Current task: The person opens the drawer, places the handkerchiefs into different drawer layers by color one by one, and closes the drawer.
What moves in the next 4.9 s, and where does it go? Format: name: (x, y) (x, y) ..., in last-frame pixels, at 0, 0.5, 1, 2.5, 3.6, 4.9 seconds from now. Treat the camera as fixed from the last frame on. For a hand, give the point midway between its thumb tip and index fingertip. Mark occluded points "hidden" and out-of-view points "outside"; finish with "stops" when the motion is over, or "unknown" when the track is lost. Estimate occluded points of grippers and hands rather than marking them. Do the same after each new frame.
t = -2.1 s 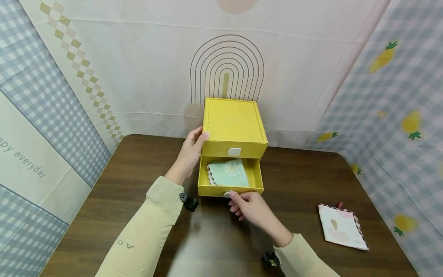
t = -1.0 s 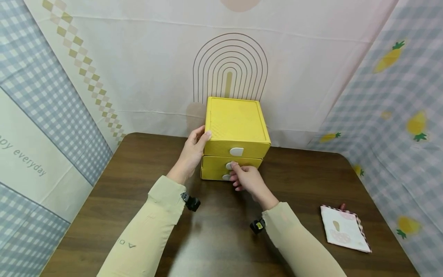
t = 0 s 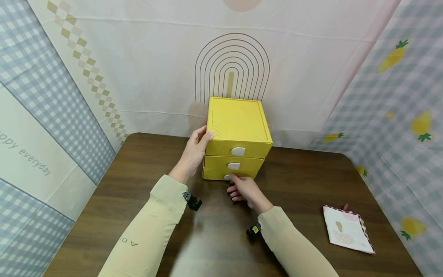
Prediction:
yellow drawer with white handle: (226, 175) (229, 180) (230, 185) (226, 193) (220, 194) (220, 194)
white handkerchief with red checkered trim: (348, 229) (348, 229) (348, 229) (348, 229) (348, 229) (339, 227)
right hand: (231, 178) (230, 187) (232, 195) (232, 210) (281, 203) (338, 210)

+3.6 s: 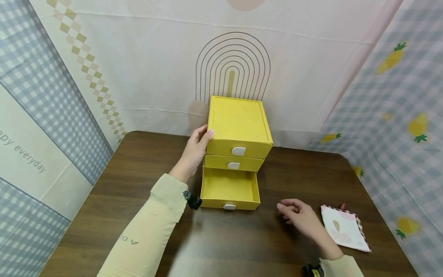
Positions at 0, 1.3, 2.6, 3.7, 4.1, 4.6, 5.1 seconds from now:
white handkerchief with red checkered trim: (345, 228) (337, 226) (325, 224) (298, 196) (275, 189) (248, 188) (239, 187)
right hand: (280, 203) (336, 209) (332, 214) (306, 184) (282, 177) (255, 175) (246, 173)

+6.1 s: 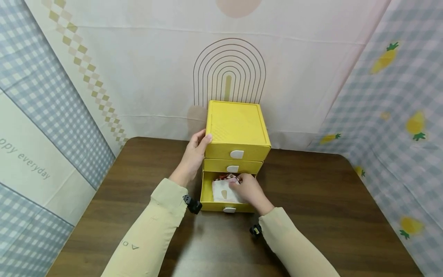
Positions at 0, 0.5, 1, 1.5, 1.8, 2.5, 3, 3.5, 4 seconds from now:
yellow drawer with white handle: (227, 204) (227, 204) (227, 204) (227, 204) (227, 204) (229, 204) (229, 202) (229, 195) (229, 187)
white handkerchief with red checkered trim: (227, 190) (224, 190) (226, 190) (226, 190) (226, 190) (226, 190) (227, 187) (227, 183) (227, 178)
right hand: (235, 184) (238, 186) (240, 184) (236, 199) (234, 206) (234, 211) (234, 210) (234, 202) (234, 194)

